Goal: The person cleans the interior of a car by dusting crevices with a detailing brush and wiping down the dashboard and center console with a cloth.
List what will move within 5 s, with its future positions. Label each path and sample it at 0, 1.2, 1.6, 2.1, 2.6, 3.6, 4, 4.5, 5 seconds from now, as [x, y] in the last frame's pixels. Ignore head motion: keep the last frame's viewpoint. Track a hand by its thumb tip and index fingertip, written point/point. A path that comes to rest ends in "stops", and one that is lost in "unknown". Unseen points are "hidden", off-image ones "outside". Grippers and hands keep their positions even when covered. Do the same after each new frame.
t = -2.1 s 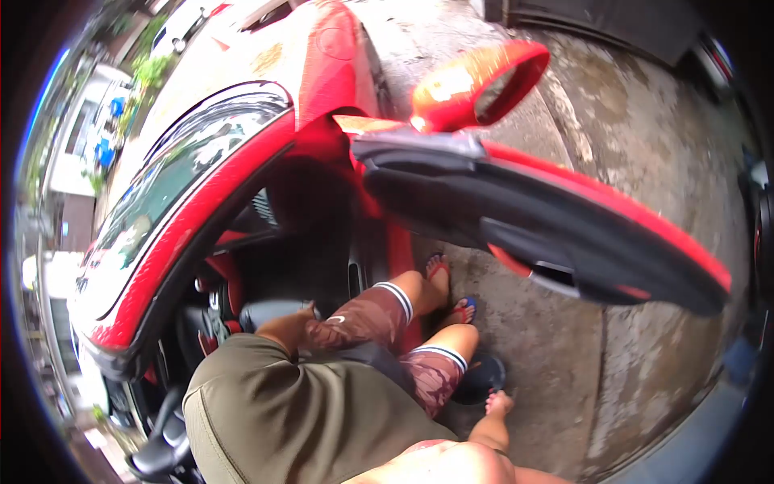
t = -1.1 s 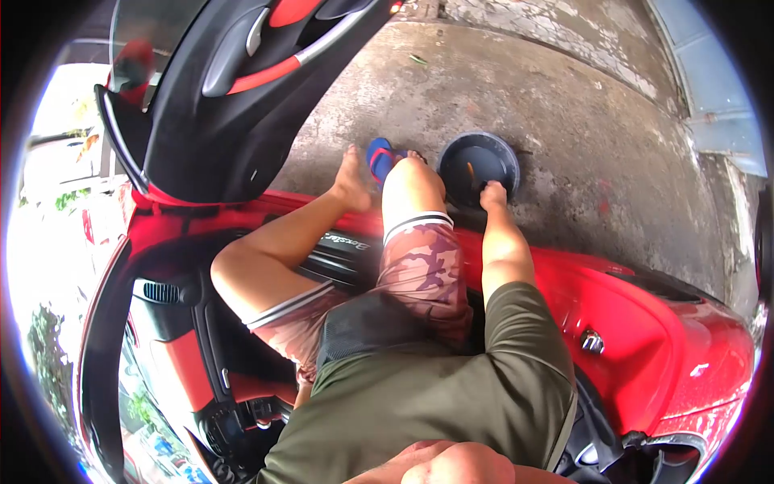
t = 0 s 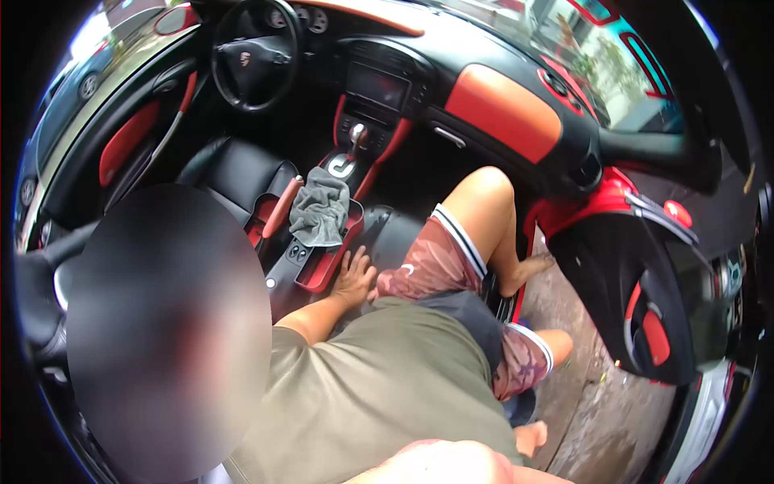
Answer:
gray microfiber cloth: [319, 208] [323, 197] [311, 159] [322, 190] [304, 187] [335, 281] [344, 303] [355, 302] [348, 312]
black detailing brush with orange band: hidden [627, 375] [554, 208] [378, 192] [422, 190] [388, 188] [255, 257] [278, 230] [257, 272]
left hand: [376, 290]/[372, 272] [339, 213]/[326, 206] [283, 138]/[303, 128] [335, 169]/[344, 157] [291, 173]/[298, 163] [356, 273]/[367, 262] [354, 295]/[357, 293] [368, 309]/[376, 305] [356, 302]/[359, 301]
right hand: [541, 432]/[542, 433] [619, 398]/[614, 392] [568, 243]/[561, 217] [390, 200]/[389, 191] [427, 201]/[426, 189] [397, 183]/[395, 178] [266, 257]/[256, 249] [272, 240]/[267, 237] [266, 266]/[259, 261]

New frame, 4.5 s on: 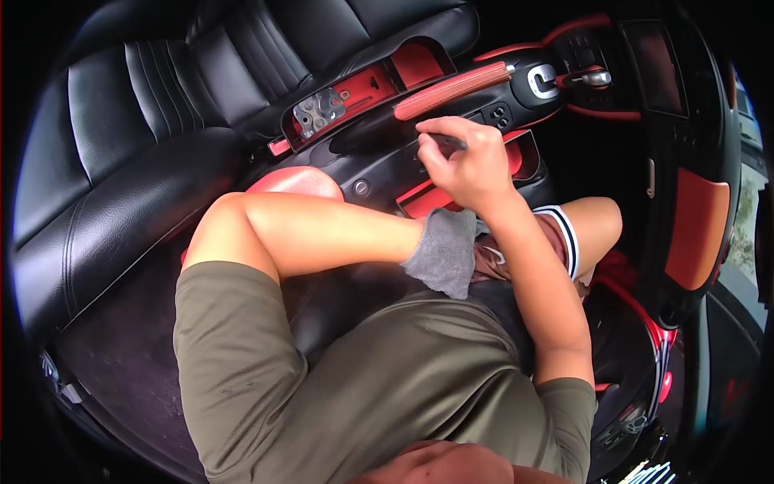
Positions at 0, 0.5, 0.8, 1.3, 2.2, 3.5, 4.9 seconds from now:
gray microfiber cloth: [445, 252] [437, 273] [440, 258] [369, 166] [439, 207] [549, 116] [555, 66]
black detailing brush with orange band: [440, 139] [365, 196] [431, 159] [631, 311] [585, 402] [608, 97] [624, 142]
left hand: [457, 279]/[466, 275] [458, 279]/[457, 269] [456, 267]/[463, 260] [429, 200]/[432, 191] [436, 217]/[445, 206] [573, 132]/[586, 123] [588, 82]/[591, 74]
right hand: [417, 146]/[412, 133] [386, 192]/[377, 177] [429, 152]/[424, 140] [635, 321]/[638, 309] [576, 424]/[584, 409] [590, 85]/[585, 89] [620, 140]/[622, 134]

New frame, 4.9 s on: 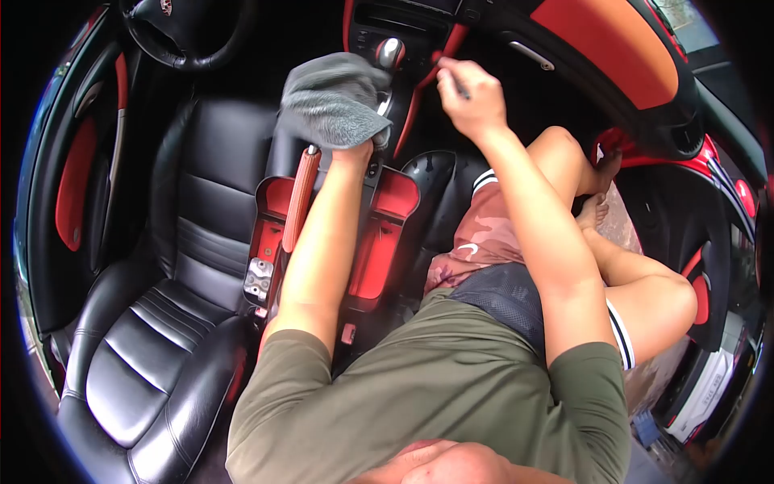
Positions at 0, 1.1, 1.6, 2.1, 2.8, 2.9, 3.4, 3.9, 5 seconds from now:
gray microfiber cloth: [336, 102] [429, 76] [430, 70] [432, 46] [250, 115] [290, 69] [347, 52] [352, 33] [370, 1]
black detailing brush with orange band: [450, 73] [512, 115] [538, 120] [548, 116] [562, 125] [563, 129] [571, 144] [576, 150] [596, 167]
left hand: [368, 78]/[366, 67] [446, 63]/[438, 56] [456, 69]/[448, 65] [472, 53]/[465, 47] [285, 49]/[271, 51] [313, 33]/[292, 37] [357, 31]/[341, 35] [363, 20]/[351, 20] outside
right hand: [443, 77]/[443, 69] [510, 116]/[509, 105] [537, 122]/[537, 110] [550, 122]/[550, 108] [563, 131]/[565, 119] [565, 134]/[567, 121] [573, 149]/[572, 137] [578, 157]/[577, 145] [602, 174]/[600, 162]

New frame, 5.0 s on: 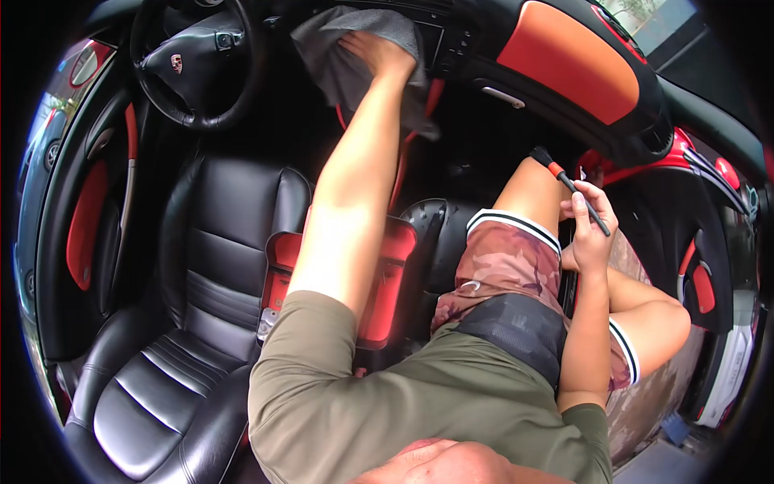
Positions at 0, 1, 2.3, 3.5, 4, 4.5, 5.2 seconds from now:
gray microfiber cloth: [357, 63] [316, 164] [304, 150] [335, 146] stops
black detailing brush with orange band: [571, 189] [350, 23] [371, 1] [429, 102] [427, 106] [437, 103] [427, 103]
left hand: [408, 39]/[356, 25] [357, 147]/[345, 137] [328, 126]/[312, 117] [346, 128]/[334, 119] [360, 129]/[348, 119] [362, 128]/[345, 115] [353, 120]/[337, 112]
right hand: [577, 194]/[574, 184] [341, 23]/[344, 18] [349, 14]/[355, 7] [415, 99]/[414, 90] stops

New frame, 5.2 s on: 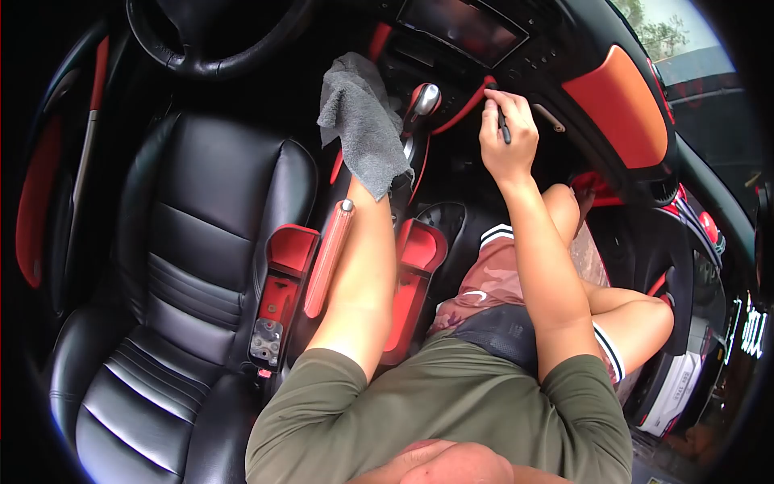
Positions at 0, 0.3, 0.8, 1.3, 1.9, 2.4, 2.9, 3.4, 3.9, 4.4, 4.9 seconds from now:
gray microfiber cloth: [363, 123] [363, 120] [383, 117] [468, 74] [411, 23] [459, 43] [455, 89] [521, 71] [478, 92] [457, 149] [440, 191]
black detailing brush with orange band: [498, 111] [438, 75] [533, 187] [622, 272] [630, 282] [633, 289] [633, 292] [638, 290] [630, 249] [636, 260] [627, 277]
left hand: [387, 99]/[370, 85] [384, 93]/[368, 76] [405, 65]/[401, 58] [519, 88]/[514, 67] [469, 28]/[460, 1] [484, 26]/[475, 6] [485, 66]/[470, 56] [550, 105]/[555, 65] [497, 105]/[498, 79] [480, 187]/[466, 173] [460, 170]/[452, 163]
right hand: [487, 102]/[486, 91] [431, 77]/[426, 63] [536, 198]/[530, 186] [625, 284]/[623, 272] [632, 296]/[631, 283] [635, 304]/[634, 291] [635, 304]/[635, 292] [641, 300]/[641, 287] [637, 257]/[635, 247] [643, 265]/[639, 257] [642, 270]/[626, 273]

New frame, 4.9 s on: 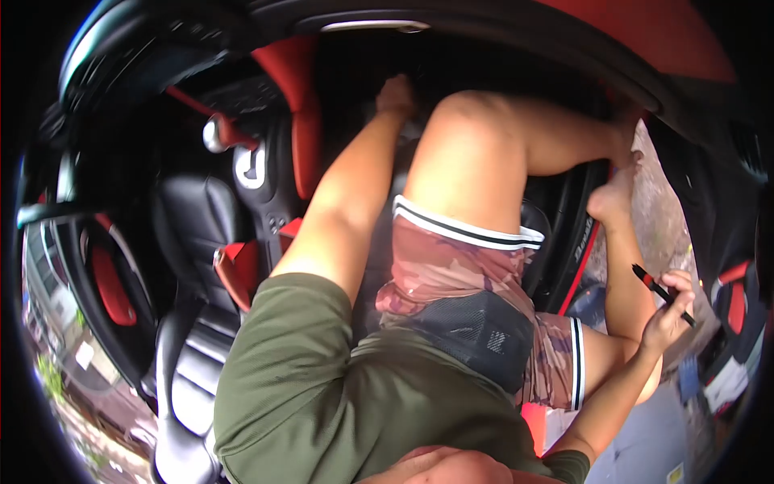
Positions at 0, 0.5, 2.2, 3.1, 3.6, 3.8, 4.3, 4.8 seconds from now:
gray microfiber cloth: [397, 127] [323, 106] [134, 226] [255, 425] [299, 150] [260, 200] [410, 240] [410, 240]
black detailing brush with orange band: [663, 293] [660, 340] [655, 329] [589, 299] [581, 308] [584, 318] [664, 328] [337, 441]
left hand: [416, 91]/[407, 84] [216, 79]/[240, 67] [124, 275]/[101, 248] [582, 297]/[572, 214] [411, 245]/[391, 179] [360, 275]/[347, 236] [359, 383]/[351, 367] [376, 461]/[408, 446]
right hand: [691, 296]/[667, 281] [687, 361]/[668, 325] [676, 343]/[662, 323] [594, 303]/[591, 300] [586, 311]/[586, 311] [586, 324]/[589, 322] [648, 335]/[657, 319] [398, 456]/[402, 461]

